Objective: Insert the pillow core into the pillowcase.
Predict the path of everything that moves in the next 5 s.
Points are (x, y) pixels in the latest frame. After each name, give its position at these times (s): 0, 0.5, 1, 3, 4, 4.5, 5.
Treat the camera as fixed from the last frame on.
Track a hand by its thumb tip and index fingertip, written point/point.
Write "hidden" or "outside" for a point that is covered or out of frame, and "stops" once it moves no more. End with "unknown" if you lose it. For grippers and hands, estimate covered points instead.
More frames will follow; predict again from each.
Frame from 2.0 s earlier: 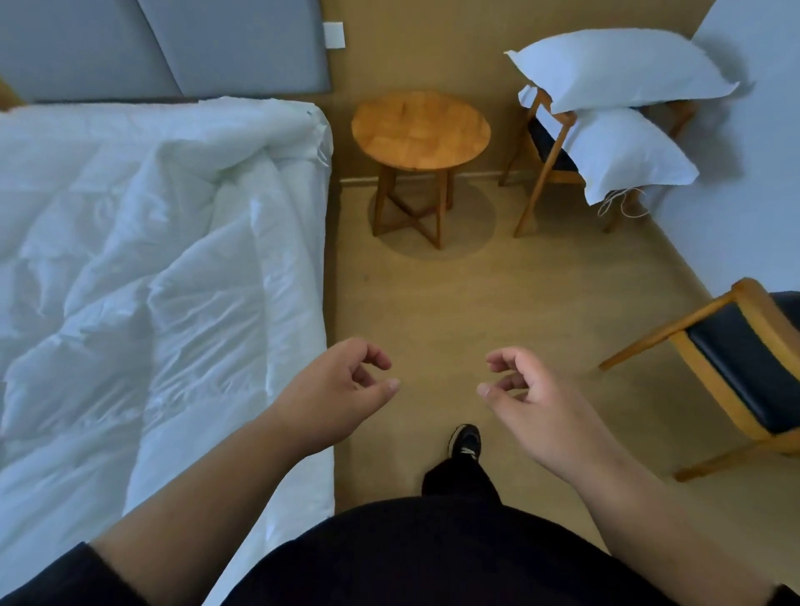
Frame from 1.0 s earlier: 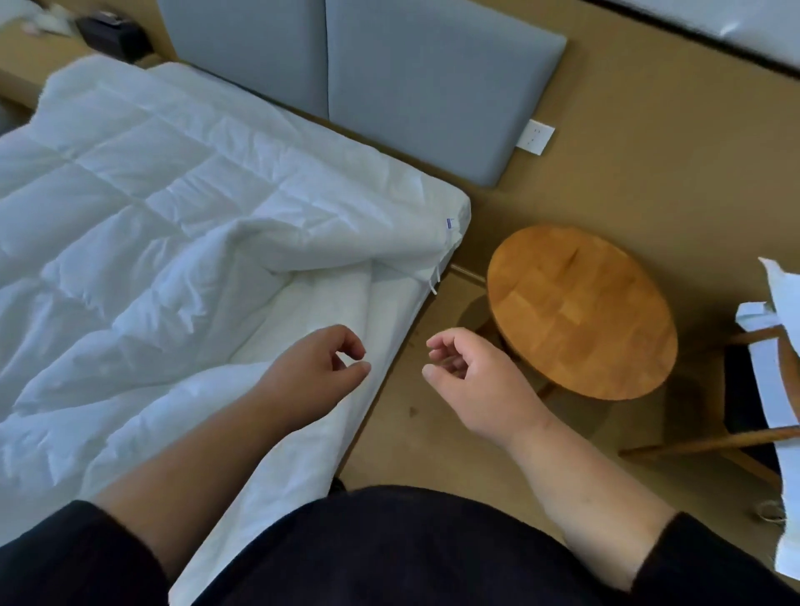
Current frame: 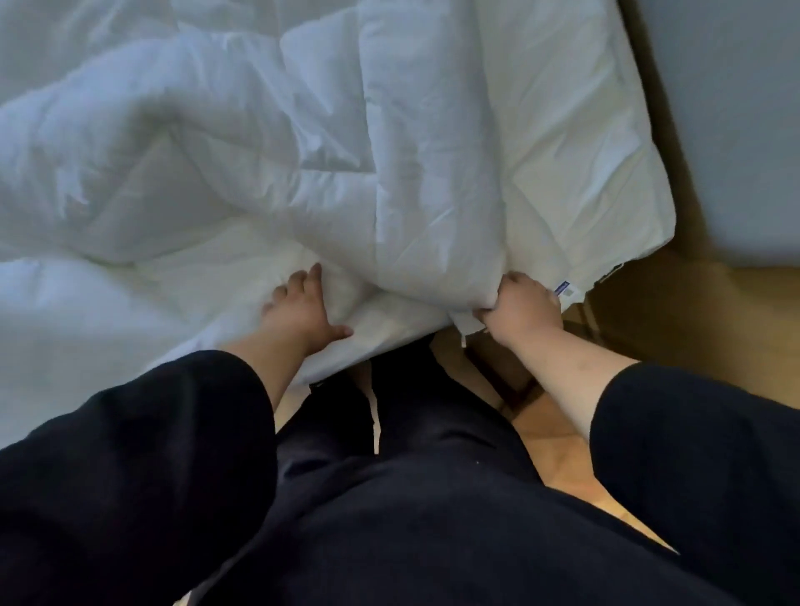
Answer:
white quilted duvet: (238, 162) (254, 155) (80, 186) (131, 153) outside outside outside
left hand: (351, 330)/(312, 263) (271, 326)/(284, 316) (114, 599)/(125, 597) (361, 398)/(349, 395) (163, 162)/(219, 175) (226, 282)/(229, 276) (184, 432)/(227, 407)
right hand: (479, 304)/(491, 292) (513, 300)/(514, 289) (562, 424)/(572, 387) (588, 187)/(645, 147) (411, 392)/(395, 328) (275, 340)/(266, 354) (303, 148)/(304, 217)

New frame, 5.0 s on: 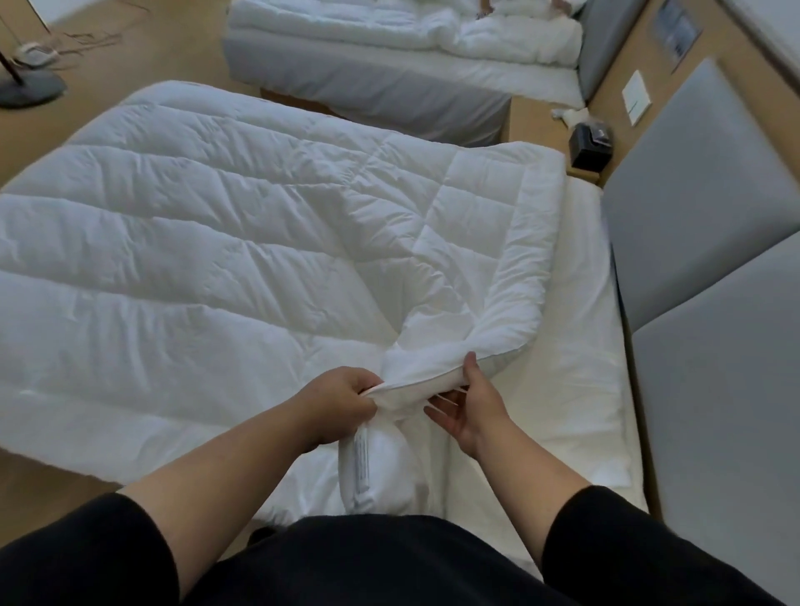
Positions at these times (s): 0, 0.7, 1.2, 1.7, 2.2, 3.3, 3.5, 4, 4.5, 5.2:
white quilted duvet: (250, 262) (245, 256) (125, 239) outside (237, 209) stops
white cotton bedding cover: (556, 437) (556, 437) (556, 437) (556, 437) (556, 437) (556, 437) (556, 437) (556, 437) (580, 413) (494, 364)
left hand: (366, 407)/(388, 409) (355, 400)/(352, 408) (207, 347)/(189, 358) outside (9, 350)/(35, 340) (354, 446)/(369, 431) (398, 436)/(410, 422) (496, 426)/(499, 418) (516, 437)/(515, 431) (466, 346)/(453, 357)
right hand: (465, 352)/(439, 374) (465, 334)/(467, 344) (382, 256)/(402, 247) outside/(19, 195) (124, 279)/(153, 260) (442, 532)/(460, 515) (489, 532)/(507, 523) (618, 512)/(628, 513) (602, 479)/(635, 502) (428, 379)/(434, 347)

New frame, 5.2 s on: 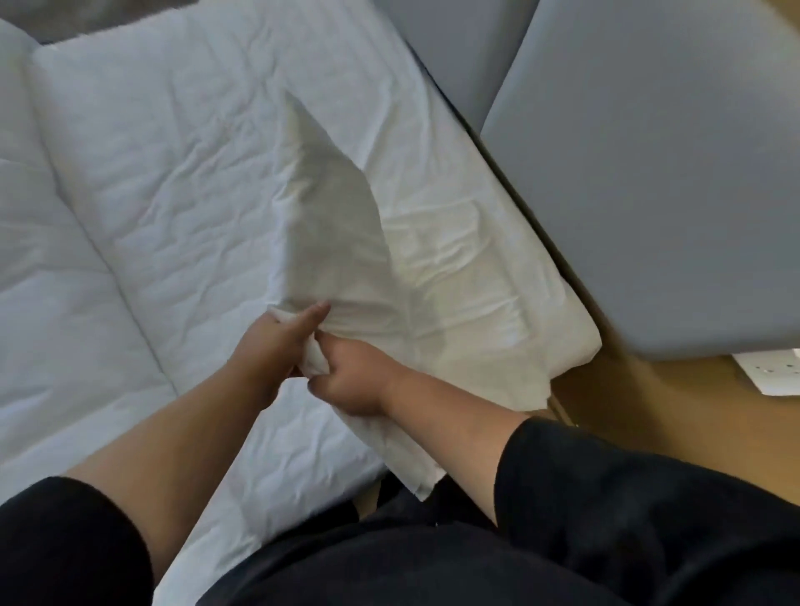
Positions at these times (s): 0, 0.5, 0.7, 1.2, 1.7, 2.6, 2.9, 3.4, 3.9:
white cotton bedding cover: (375, 312) (309, 369) (319, 361) (369, 312) (409, 280) (389, 299) (263, 352) outside outside
left hand: (330, 307)/(326, 329) (170, 450)/(177, 451) (241, 424)/(243, 418) (451, 343)/(445, 341) (482, 293)/(464, 302) (359, 277)/(360, 283) (148, 311)/(148, 319) outside outside
right hand: (317, 380)/(296, 331) (269, 447)/(269, 411) (366, 389)/(370, 363) (515, 345)/(532, 338) (481, 337)/(463, 331) (396, 406)/(412, 410) (204, 495)/(217, 480) outside (70, 592)/(95, 550)

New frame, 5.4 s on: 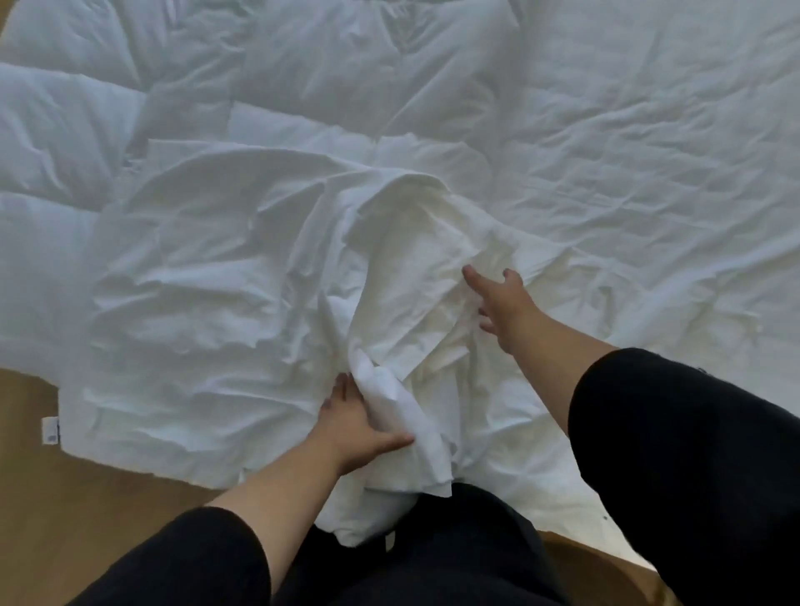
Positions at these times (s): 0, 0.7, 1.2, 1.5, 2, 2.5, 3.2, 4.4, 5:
white cotton bedding cover: (375, 319) (196, 322) outside (394, 252) (394, 252) (394, 252) (394, 252) (661, 392) (575, 372)
left hand: (415, 431)/(361, 367) (211, 377)/(213, 387) outside outside (9, 312)/(41, 299) (241, 539)/(262, 513) outside (704, 447)/(694, 440) (569, 459)/(544, 438)
right hand: (459, 262)/(496, 271) (328, 221)/(340, 202) outside outside (57, 351)/(99, 324) outside outside (720, 463)/(702, 431) (745, 493)/(743, 499)

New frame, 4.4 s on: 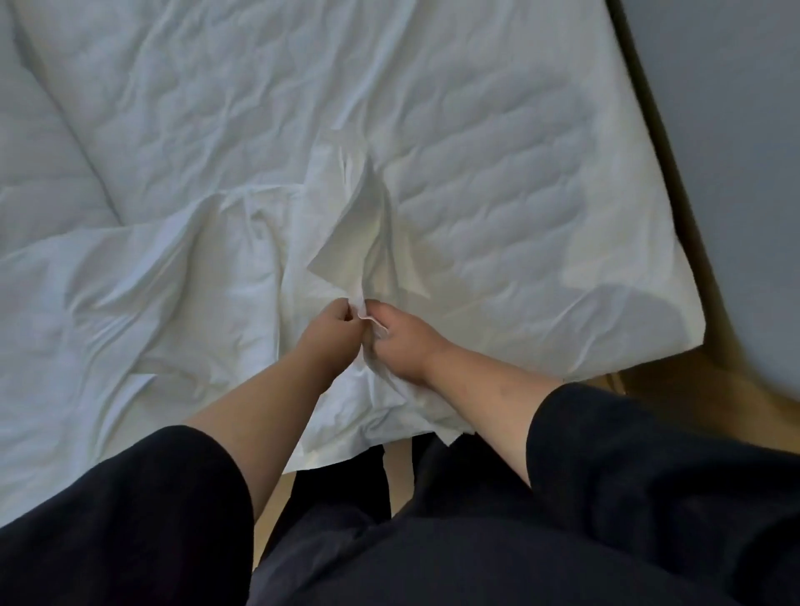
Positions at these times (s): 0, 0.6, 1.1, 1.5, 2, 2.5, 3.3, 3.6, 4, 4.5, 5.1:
white cotton bedding cover: (262, 312) (292, 306) (264, 330) (245, 306) (245, 306) outside outside outside outside outside outside
left hand: (366, 319)/(367, 314) (304, 396)/(293, 385) (284, 455)/(282, 442) (194, 560)/(195, 545) (123, 564)/(113, 534) (59, 542)/(78, 531) outside outside outside outside outside
right hand: (365, 332)/(347, 309) (475, 314)/(491, 315) (598, 223)/(621, 199) (362, 408)/(372, 371) (197, 533)/(202, 494) (130, 494)/(154, 503) (55, 580)/(67, 575) (40, 560)/(50, 527) outside outside outside

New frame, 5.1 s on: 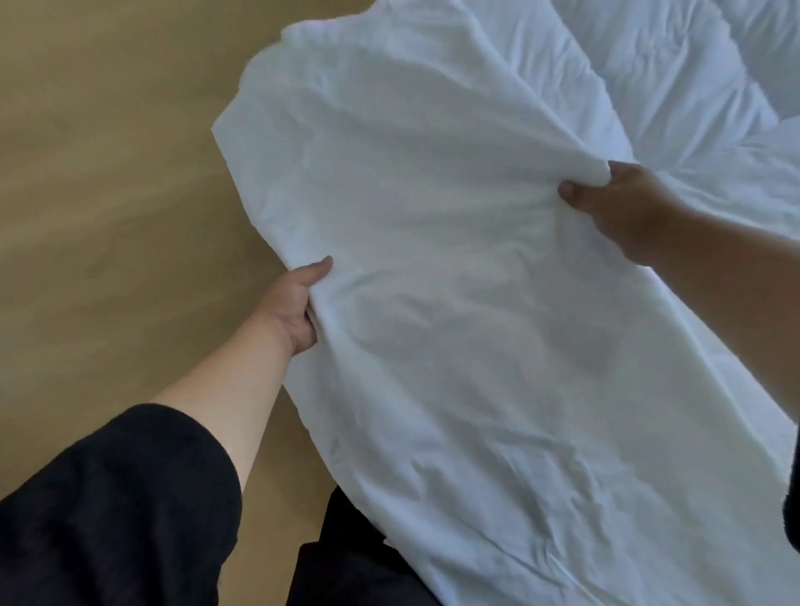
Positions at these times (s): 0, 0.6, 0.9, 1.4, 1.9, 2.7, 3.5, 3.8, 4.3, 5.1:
white cotton bedding cover: (500, 325) hidden hidden hidden outside outside outside outside outside outside

